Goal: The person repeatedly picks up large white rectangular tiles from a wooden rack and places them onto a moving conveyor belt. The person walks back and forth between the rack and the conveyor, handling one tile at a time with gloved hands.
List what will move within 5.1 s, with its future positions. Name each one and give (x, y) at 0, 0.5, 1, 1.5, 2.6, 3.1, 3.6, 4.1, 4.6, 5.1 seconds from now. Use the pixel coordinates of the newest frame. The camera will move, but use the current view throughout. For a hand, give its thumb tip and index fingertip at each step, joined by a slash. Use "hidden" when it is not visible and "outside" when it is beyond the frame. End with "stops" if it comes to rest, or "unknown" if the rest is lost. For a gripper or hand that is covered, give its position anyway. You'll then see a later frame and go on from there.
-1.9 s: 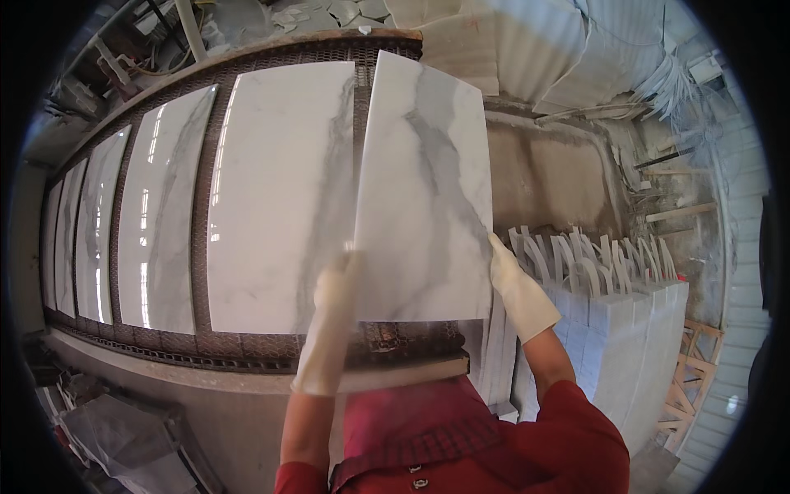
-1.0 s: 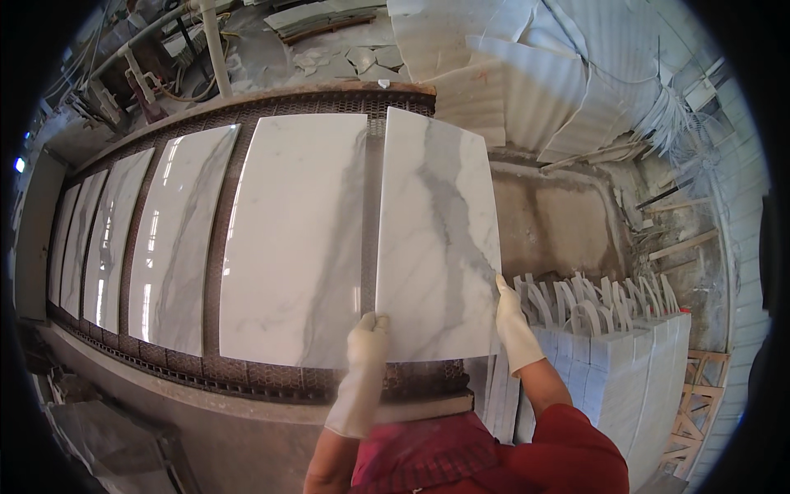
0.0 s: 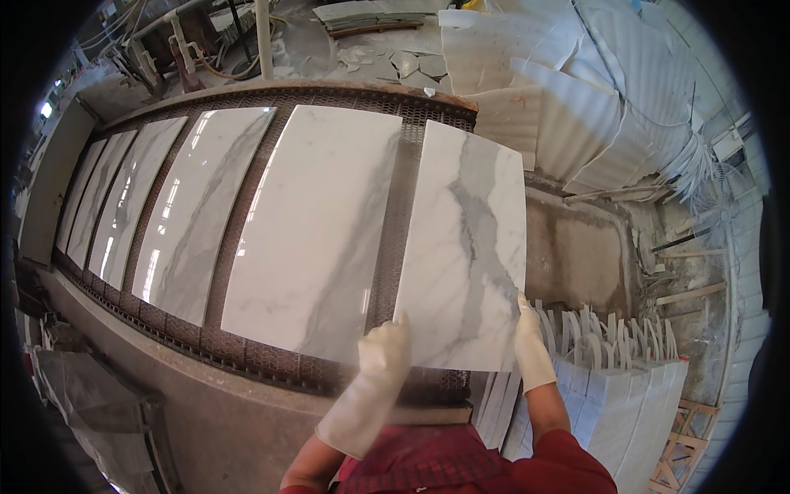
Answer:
white marble tile with jagged grey vein: (465, 245) (462, 247) (458, 241) (457, 239) (451, 241) (453, 237) (448, 242) (444, 254) (441, 251) (437, 243)
left hand: (401, 338)/(397, 331) (404, 340)/(402, 330) (368, 362)/(375, 343) (291, 408)/(291, 406) (280, 436)/(289, 433) (283, 431)/(291, 429) (284, 431)/(291, 428) (285, 434)/(291, 431) (291, 437)/(295, 434) (296, 438)/(301, 442)
right hand: (520, 292)/(511, 297) (499, 302)/(511, 284) (403, 296)/(409, 280) (410, 277)/(422, 267) (394, 283)/(395, 279) (389, 283)/(391, 277) (380, 291)/(384, 282) (366, 309)/(374, 299) (370, 316)/(374, 309) (369, 311)/(373, 298)

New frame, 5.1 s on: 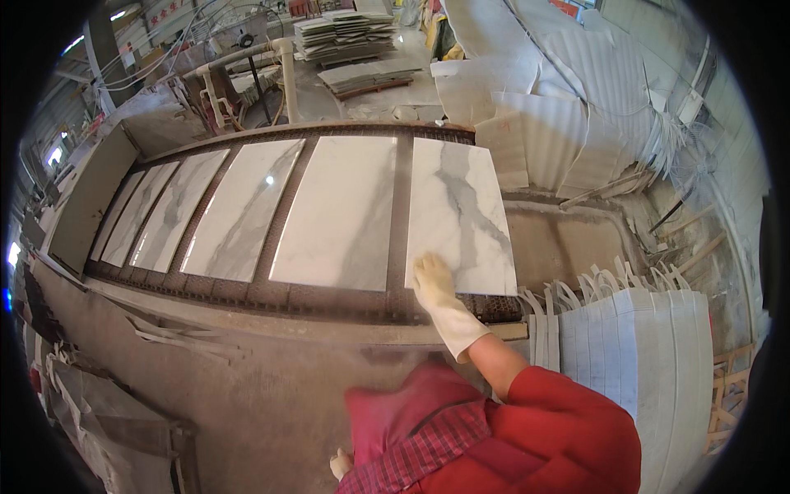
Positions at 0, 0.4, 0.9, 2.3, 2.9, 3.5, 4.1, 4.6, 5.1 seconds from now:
white marble tile with jagged grey vein: (459, 212) (458, 214) (453, 214) (443, 216) (438, 212) (437, 212) (425, 246) hidden hidden
left hand: (341, 449)/(346, 454) (343, 446)/(349, 453) (343, 446)/(352, 456) (349, 454)/(361, 457) (352, 458)/(361, 464) (361, 453)/(371, 458) outside outside outside
right hand: (414, 278)/(416, 267) (413, 278)/(415, 263) (409, 278)/(412, 266) (401, 282)/(400, 267) (398, 287)/(399, 270) (396, 291)/(400, 283) (318, 332)/(311, 331) outside outside

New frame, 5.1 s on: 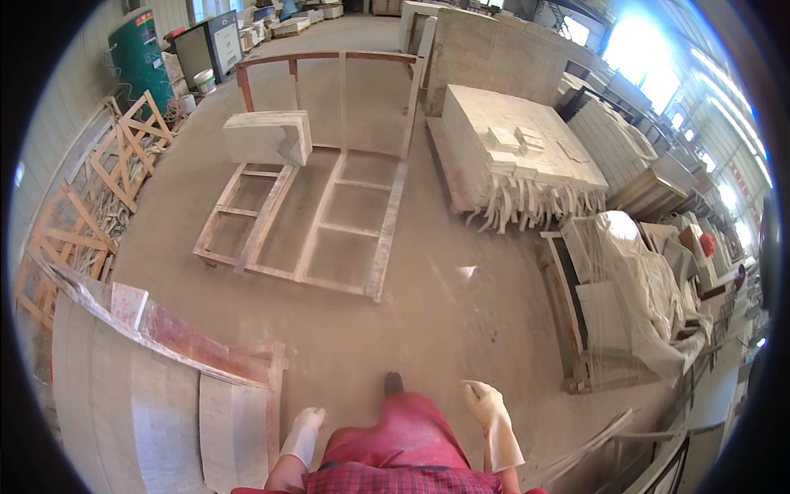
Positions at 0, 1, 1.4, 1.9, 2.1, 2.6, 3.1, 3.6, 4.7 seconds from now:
white marble tile with grey-banded end: (264, 144) (264, 144) (264, 144) (264, 144) (264, 144) (264, 144) (261, 145) (259, 171) (309, 185)
left hand: (321, 410)/(322, 416) (296, 368)/(302, 374) (264, 309)/(266, 319) (241, 256)/(241, 266) (237, 226)/(234, 233) (257, 149)/(253, 140) (256, 144)/(256, 138) (244, 167)/(244, 171) (269, 153)/(269, 154)
right hand: (467, 387)/(466, 381) (404, 294)/(407, 294) (381, 253)/(388, 257) (379, 235)/(381, 244) (399, 278)/(398, 288) (363, 272)/(370, 282) (332, 207)/(334, 223) (318, 204)/(315, 219) (294, 192)/(293, 194)

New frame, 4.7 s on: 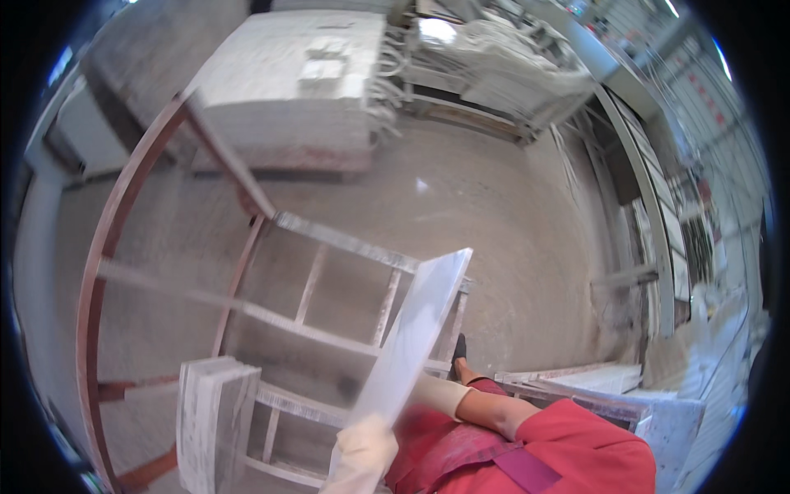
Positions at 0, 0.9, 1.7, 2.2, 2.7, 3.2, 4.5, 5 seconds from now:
white marble tile with grey-banded end: (401, 358) (610, 278) (647, 267) (663, 276) (677, 280) (689, 277) (676, 315) (677, 313)
left hand: (385, 432)/(375, 432) (576, 260)/(572, 241) (599, 216)/(593, 209) (635, 223)/(632, 220) (654, 229)/(650, 226) (665, 233)/(661, 224) (669, 295)/(662, 293) (670, 293)/(665, 292)
right hand: (401, 380)/(389, 383) (559, 286)/(556, 273) (605, 257)/(607, 249) (624, 266)/(626, 261) (644, 276)/(643, 274) (663, 297)/(657, 294) (661, 350)/(654, 351) (664, 349)/(655, 354)

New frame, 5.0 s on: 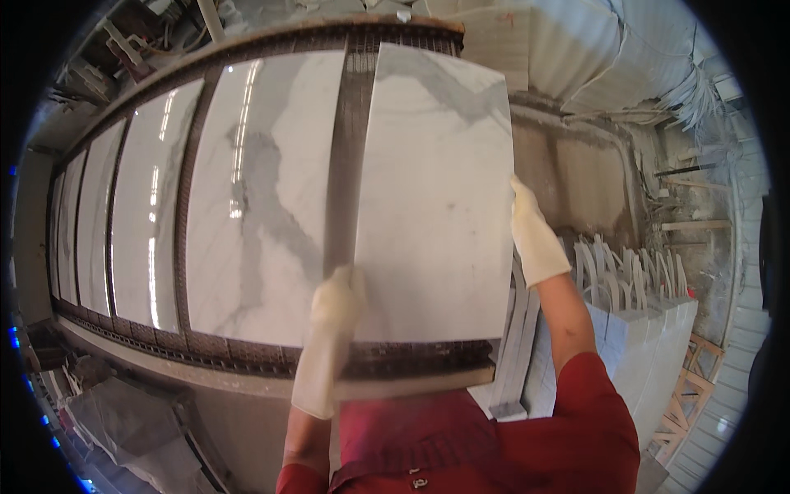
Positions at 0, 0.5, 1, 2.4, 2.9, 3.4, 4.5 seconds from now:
white marble tile with grey-banded end: (434, 198) (434, 211) (436, 203) (344, 476) hidden hidden hidden
left hand: (358, 270)/(351, 271) (353, 269)/(350, 267) (359, 288)/(352, 271) (237, 489)/(233, 481) outside (373, 475)/(376, 470) (404, 476)/(404, 468)
right hand: (509, 173)/(503, 184) (504, 163)/(505, 178) (499, 160)/(489, 168) outside/(300, 493) outside (244, 488)/(244, 474) (297, 493)/(297, 484)

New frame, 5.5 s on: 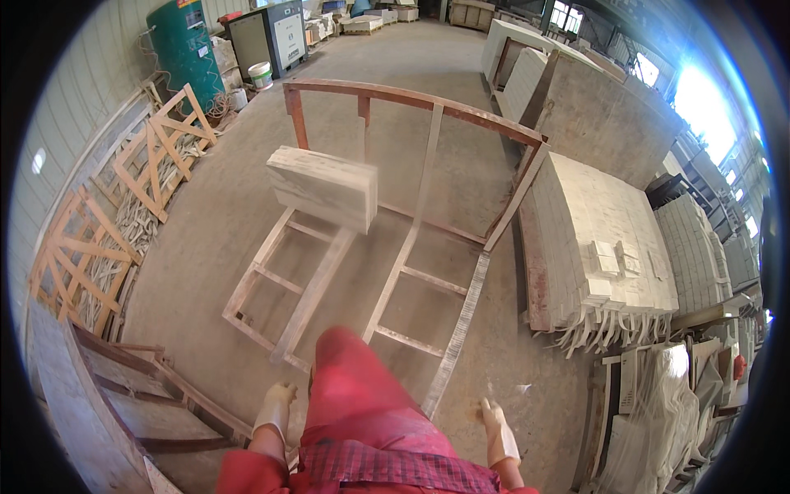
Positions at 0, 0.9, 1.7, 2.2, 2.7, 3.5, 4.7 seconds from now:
white marble tile with long grey streaks: (318, 196) (318, 196) (317, 198) (312, 203) (308, 234) (369, 305) (419, 492)
left hand: (293, 386)/(292, 391) (315, 247)/(309, 238) (313, 199)/(312, 185) (306, 201)/(305, 196) (281, 226)/(281, 228) (317, 265)/(316, 270) (409, 456)/(427, 459)
right hand: (479, 402)/(477, 405) (457, 416)/(445, 423) (419, 372)/(411, 383) (399, 366)/(390, 378) (389, 377)/(378, 385) (338, 312)/(343, 309) (430, 483)/(439, 478)

